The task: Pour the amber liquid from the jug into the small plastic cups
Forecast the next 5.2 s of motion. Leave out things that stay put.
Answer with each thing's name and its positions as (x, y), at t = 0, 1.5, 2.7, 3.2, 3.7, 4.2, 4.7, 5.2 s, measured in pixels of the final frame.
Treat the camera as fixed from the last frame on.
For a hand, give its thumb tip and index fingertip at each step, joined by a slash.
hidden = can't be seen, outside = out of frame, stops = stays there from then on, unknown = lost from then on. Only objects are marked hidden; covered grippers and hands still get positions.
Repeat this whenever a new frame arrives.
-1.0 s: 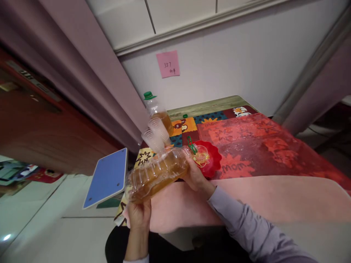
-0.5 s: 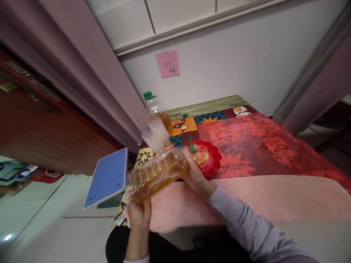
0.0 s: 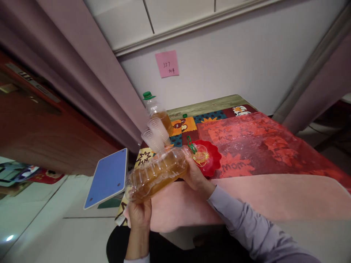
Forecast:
left hand: (135, 186)/(134, 181) (133, 186)/(134, 182) (135, 186)/(134, 183) (134, 187)/(134, 183) (135, 186)/(135, 182) (135, 186)/(135, 184) (135, 186)/(135, 183) (139, 184)/(140, 177)
right hand: (184, 153)/(171, 153) (183, 153)/(171, 153) (183, 153)/(171, 154) (183, 153)/(171, 153) (184, 153)/(171, 153) (184, 153)/(172, 152) (183, 154)/(172, 152) (176, 158)/(174, 150)

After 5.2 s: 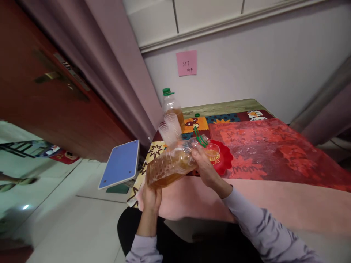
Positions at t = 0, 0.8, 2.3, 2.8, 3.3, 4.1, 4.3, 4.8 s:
clear plastic jug with green handle: (172, 164) (159, 161) hidden hidden (163, 160) (153, 163) stops
small clear plastic cup: (212, 153) (212, 153) (258, 117) (271, 117) (271, 121) stops
left hand: (151, 172)/(152, 166) (163, 169)/(146, 146) unknown
right hand: (191, 151)/(187, 144) (168, 157)/(172, 143) (254, 117)/(263, 114) (265, 116)/(278, 112) (266, 113)/(284, 106) (169, 133)/(166, 132) (168, 132)/(169, 136) (169, 122)/(169, 124)

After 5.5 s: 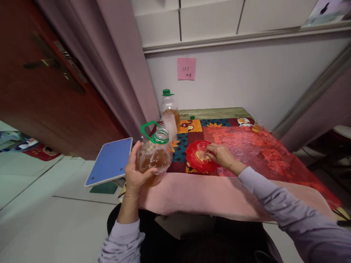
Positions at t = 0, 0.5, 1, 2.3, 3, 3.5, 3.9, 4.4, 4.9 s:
clear plastic jug with green handle: (155, 156) (161, 156) (160, 156) (164, 160) (165, 161) (161, 165) (164, 163) stops
left hand: (157, 169)/(138, 142) (163, 168)/(146, 141) (163, 168)/(146, 141) (138, 170)/(141, 165) (140, 167)/(142, 161) stops
right hand: (206, 153)/(204, 153) (201, 152)/(206, 139) (200, 154)/(204, 140) (185, 152)/(178, 146) (188, 149)/(180, 141) unknown

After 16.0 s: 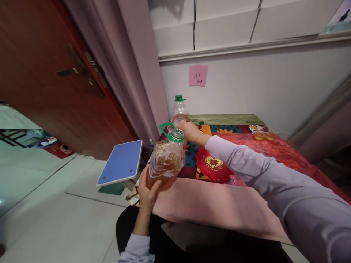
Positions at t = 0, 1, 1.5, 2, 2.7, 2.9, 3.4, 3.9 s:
clear plastic jug with green handle: (167, 159) (167, 158) (168, 158) (168, 158) (175, 162) (174, 165) stops
left hand: (159, 179)/(149, 165) (161, 178)/(149, 163) (161, 178)/(150, 163) (161, 178)/(149, 163) (167, 180)/(153, 163) (143, 177)/(145, 165) (155, 171)/(155, 167) (150, 172)/(152, 167)

